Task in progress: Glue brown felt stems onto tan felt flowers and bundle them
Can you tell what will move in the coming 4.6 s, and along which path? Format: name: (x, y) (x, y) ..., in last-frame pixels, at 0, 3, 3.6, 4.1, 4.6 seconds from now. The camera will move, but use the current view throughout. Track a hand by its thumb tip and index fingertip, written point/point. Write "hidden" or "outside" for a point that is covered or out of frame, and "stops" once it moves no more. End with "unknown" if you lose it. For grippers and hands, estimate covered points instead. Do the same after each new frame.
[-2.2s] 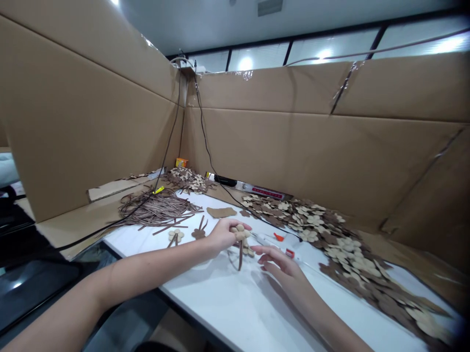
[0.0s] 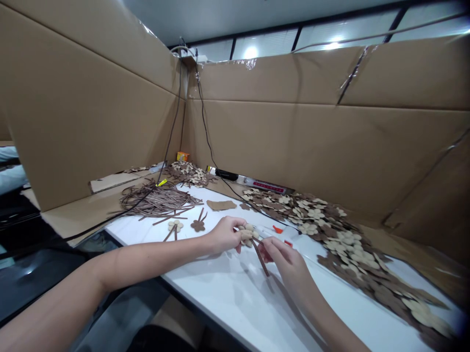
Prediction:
tan felt flower with looped stem: (245, 241) (249, 241) (245, 239) (189, 199) (198, 202)
left hand: (257, 236)/(251, 239) (257, 235)/(251, 242) (255, 221)/(247, 229) (195, 204)/(190, 206) (203, 207)/(200, 207)

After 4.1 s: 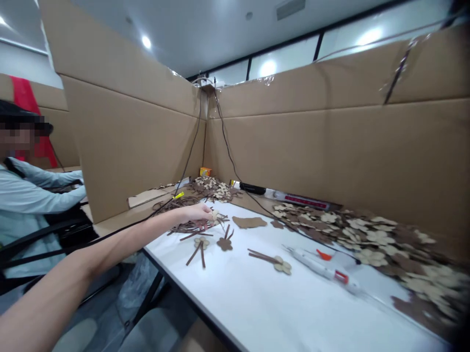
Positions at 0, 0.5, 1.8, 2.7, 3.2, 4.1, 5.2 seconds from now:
tan felt flower with two long stems: (281, 265) (281, 265) (279, 266) (280, 262) (280, 273) stops
tan felt flower with looped stem: (214, 216) (224, 218) (217, 216) (225, 224) (222, 227) (225, 226) (224, 222)
left hand: (221, 221)/(215, 223) (229, 225)/(226, 225) (223, 212)/(219, 217) (225, 226)/(227, 224) (223, 227)/(228, 221) (224, 226)/(231, 223) (224, 224)/(229, 220)

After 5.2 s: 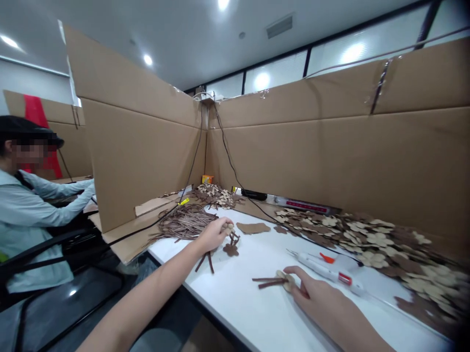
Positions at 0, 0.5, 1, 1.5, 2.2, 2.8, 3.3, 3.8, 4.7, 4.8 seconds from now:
tan felt flower with two long stems: (285, 281) (283, 280) (286, 282) (284, 282) (273, 272) (259, 255) (257, 271) (257, 274) (261, 280) (263, 275)
tan felt flower with looped stem: (229, 229) (225, 225) (226, 228) (227, 227) (239, 240) (252, 254) (250, 261) (247, 268) (251, 267) (252, 267)
left hand: (229, 230)/(233, 227) (229, 230)/(232, 223) (228, 233)/(231, 223) (228, 231)/(232, 223) (236, 259)/(241, 254) (242, 238)/(253, 248) (257, 259)/(258, 259) (258, 285)/(259, 263) (262, 283)/(257, 259) (263, 286)/(256, 260)
right hand: (294, 282)/(285, 276) (296, 286)/(285, 278) (295, 285)/(285, 274) (294, 288)/(283, 278) (271, 270)/(278, 289) (271, 255)/(261, 247) (260, 266)/(248, 252) (276, 268)/(260, 256) (266, 272)/(260, 267) (270, 265)/(265, 262)

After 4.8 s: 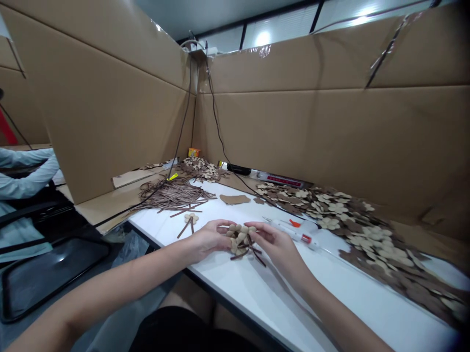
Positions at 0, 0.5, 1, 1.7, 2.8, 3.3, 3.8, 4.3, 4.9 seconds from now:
white hot glue gun: (291, 232) (291, 232) (291, 232) (291, 232) (291, 232) (293, 232) (335, 261) (291, 267) (289, 266)
tan felt flower with two long stems: (242, 238) (254, 227) (240, 242) (234, 228) (231, 225) (230, 230) (230, 223) (233, 225) (234, 227)
tan felt flower with looped stem: (232, 232) (238, 233) hidden hidden hidden (223, 242) (221, 243) (223, 246) (224, 249)
brown-backed felt flower with stems: hidden (241, 252) hidden hidden (254, 260) stops
left hand: (240, 246)/(237, 225) (244, 246)/(241, 227) (239, 241)/(238, 222) (239, 224)/(233, 210) (234, 221)/(235, 229) (233, 225)/(232, 233) (231, 221)/(235, 227) (232, 225)/(235, 229) (236, 226)/(238, 230)
right hand: (249, 230)/(244, 227) (257, 222)/(253, 220) (244, 240)/(234, 230) (243, 231)/(239, 222) (314, 227)/(290, 211) (319, 231)/(297, 226) (322, 250)/(309, 245) (295, 262)/(283, 257) (301, 267)/(291, 263)

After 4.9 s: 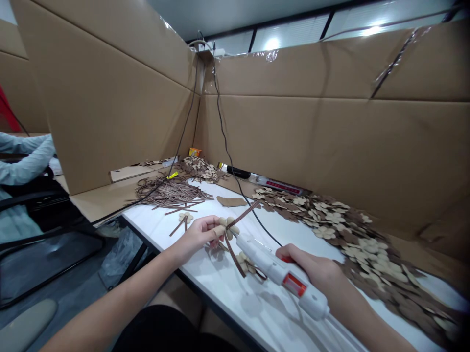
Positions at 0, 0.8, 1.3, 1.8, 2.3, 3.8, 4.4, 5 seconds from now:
white hot glue gun: (278, 270) (279, 273) (280, 274) (278, 277) (312, 251) (287, 247) stops
tan felt flower with two long stems: (227, 228) (227, 229) (228, 229) (229, 230) (219, 219) (222, 228) (224, 233) (226, 233)
left hand: (229, 227)/(231, 231) (228, 227)/(231, 232) (229, 228)/(228, 234) (228, 228)/(223, 232) (221, 217)/(222, 223) (225, 226)/(221, 232) (227, 229)/(224, 236) (228, 231)/(224, 237)
right hand: (292, 273)/(282, 268) (294, 276)/(285, 271) (293, 276)/(287, 272) (297, 274)/(285, 269) (341, 259)/(319, 242) (234, 240)/(236, 244) (249, 227)/(254, 237) (249, 228)/(253, 239)

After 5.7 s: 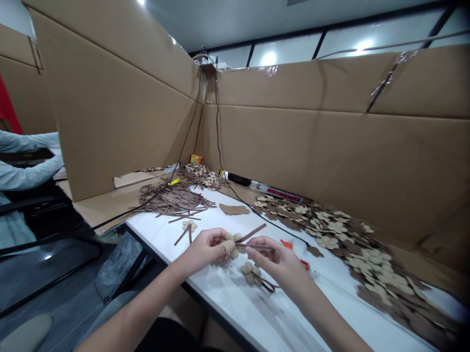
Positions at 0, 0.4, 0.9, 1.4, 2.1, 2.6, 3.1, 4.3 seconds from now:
tan felt flower with two long stems: (234, 244) (233, 246) (234, 247) (234, 247) (233, 249) (237, 252) (238, 249) (243, 246)
tan felt flower with looped stem: hidden hidden hidden hidden (224, 265) (224, 268) (223, 268) (222, 247)
left hand: (236, 243)/(232, 249) (236, 244)/(233, 250) (239, 250)/(231, 253) (240, 249)/(232, 253) (236, 253)/(229, 253) (237, 255)/(232, 254) (242, 254)/(239, 255) (231, 236)/(226, 237)

